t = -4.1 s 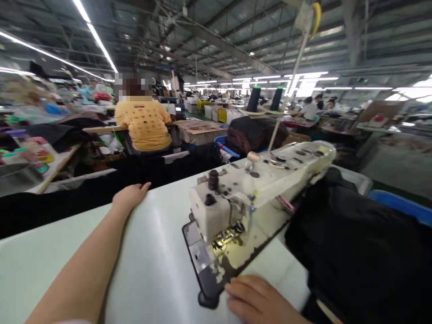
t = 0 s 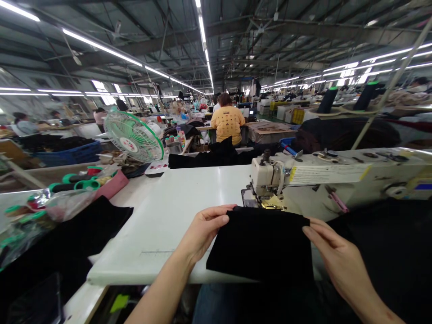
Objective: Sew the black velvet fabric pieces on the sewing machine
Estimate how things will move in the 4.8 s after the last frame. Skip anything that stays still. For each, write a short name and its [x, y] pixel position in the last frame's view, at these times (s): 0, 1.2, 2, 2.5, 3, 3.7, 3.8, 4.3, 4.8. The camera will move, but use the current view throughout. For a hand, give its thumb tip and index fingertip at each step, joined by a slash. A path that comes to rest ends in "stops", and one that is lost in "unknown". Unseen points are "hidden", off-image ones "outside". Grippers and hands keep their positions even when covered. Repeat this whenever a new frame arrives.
black velvet fabric piece: [262, 245] [264, 244] [265, 241] [237, 247] [244, 252] [242, 238] [243, 238] [240, 209] [235, 189]
left hand: [231, 217]/[232, 212] [232, 207]/[227, 208] [230, 213]/[216, 215] [245, 196]/[248, 196] [252, 205]/[253, 203] [256, 199]/[256, 195] [257, 204]/[257, 199] [261, 241]/[270, 238] [255, 208]/[261, 209]
right hand: [304, 228]/[301, 226] [306, 226]/[305, 222] [307, 222]/[313, 228] [277, 269]/[273, 273] [293, 268]/[284, 272] [282, 264]/[274, 264] [284, 266]/[274, 264] [275, 240]/[265, 235] [267, 213]/[261, 210]

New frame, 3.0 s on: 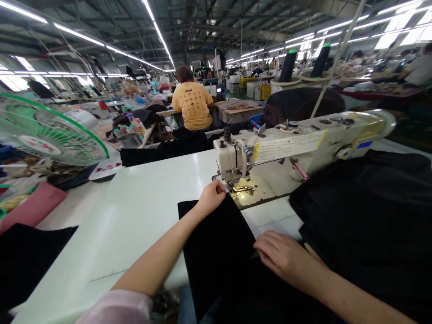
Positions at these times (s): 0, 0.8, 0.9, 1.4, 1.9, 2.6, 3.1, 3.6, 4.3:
black velvet fabric piece: [216, 248] [213, 232] [214, 232] [208, 201] [202, 180] [197, 225] [195, 219] [195, 222] [191, 187]
left hand: [222, 194]/[223, 192] [226, 186]/[225, 182] [227, 192]/[227, 187] [232, 230]/[242, 225] [225, 197]/[232, 196] [196, 199]/[202, 189] [188, 211]/[186, 195] [188, 213]/[185, 196] [198, 207]/[204, 200]
right hand: [263, 250]/[255, 256] [253, 249]/[246, 252] [255, 251]/[246, 252] [246, 226]/[236, 223] [238, 199]/[232, 197] [231, 220]/[223, 213] [200, 239]/[211, 211] [205, 211]/[216, 192] [273, 250]/[266, 228]

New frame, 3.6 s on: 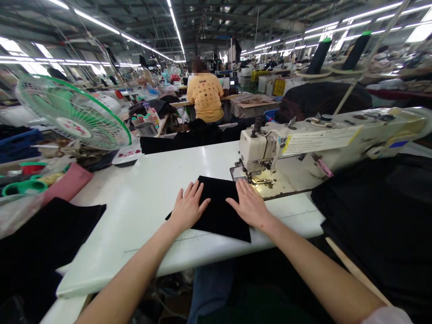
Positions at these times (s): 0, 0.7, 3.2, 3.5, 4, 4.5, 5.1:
black velvet fabric piece: [217, 207] [211, 175] [200, 149] stops
black velvet fabric piece: hidden hidden [239, 237] [233, 217] [235, 219] [250, 225] [262, 220]
left hand: [208, 199]/[205, 184] [219, 194]/[223, 188] unknown
right hand: [225, 198]/[234, 182] [296, 238]/[288, 217] [299, 271]/[284, 270] [257, 197]/[262, 202] [255, 197]/[258, 198] [278, 201]/[275, 194] [299, 193]/[298, 184]

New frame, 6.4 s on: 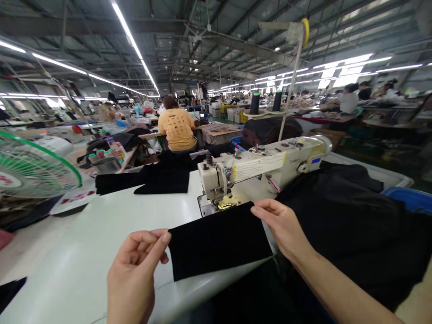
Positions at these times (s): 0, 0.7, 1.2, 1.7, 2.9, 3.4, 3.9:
black velvet fabric piece: [219, 241] [188, 281] [205, 275] [202, 256] [189, 205] [178, 206] [174, 220]
left hand: [169, 233]/[154, 246] [196, 205]/[197, 205] [212, 215]/[211, 215] [214, 207]/[212, 201] [212, 218]/[219, 216] [204, 212]/[205, 204] [205, 227]/[200, 205]
right hand: [251, 209]/[254, 209] [238, 267]/[244, 263] [252, 270]/[245, 278] [245, 265]/[237, 271] [226, 217]/[219, 218] [275, 223]/[269, 218] [309, 238]/[308, 229]

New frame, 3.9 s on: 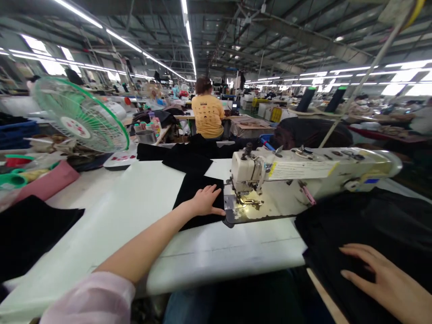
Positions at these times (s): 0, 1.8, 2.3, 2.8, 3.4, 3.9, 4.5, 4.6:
black velvet fabric piece: [197, 198] [180, 166] stops
black velvet fabric piece: hidden [342, 313] [210, 193] [194, 265] [207, 230] [212, 238] [229, 246] [234, 236]
left hand: [223, 213]/[220, 190] [279, 280]/[263, 296] [190, 136]/[178, 134] outside/[118, 304] [190, 205]/[183, 208] [194, 210]/[189, 210] [185, 214]/[190, 214] [188, 213]/[187, 211]
right hand: [338, 261]/[337, 252] [277, 299]/[264, 248] [262, 169]/[258, 171] [261, 287]/[241, 285] [235, 223]/[239, 228] [240, 221]/[242, 222] [270, 224]/[270, 217] [276, 221]/[275, 213]

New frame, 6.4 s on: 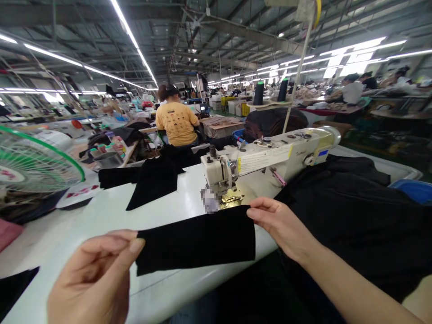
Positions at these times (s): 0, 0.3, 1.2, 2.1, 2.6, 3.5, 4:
black velvet fabric piece: [199, 241] [180, 259] [207, 252] [200, 221] [191, 199] [190, 245] [192, 248]
left hand: [143, 242]/[124, 252] [157, 193]/[156, 192] [216, 202]/[215, 199] [228, 249]/[236, 240] [218, 212]/[225, 212] [192, 224]/[189, 210] [185, 236]/[176, 217]
right hand: [246, 216]/[247, 209] [240, 253]/[244, 248] [248, 257]/[242, 264] [242, 241]/[230, 240] [228, 210]/[223, 212] [194, 249]/[196, 222] [196, 234]/[201, 213]

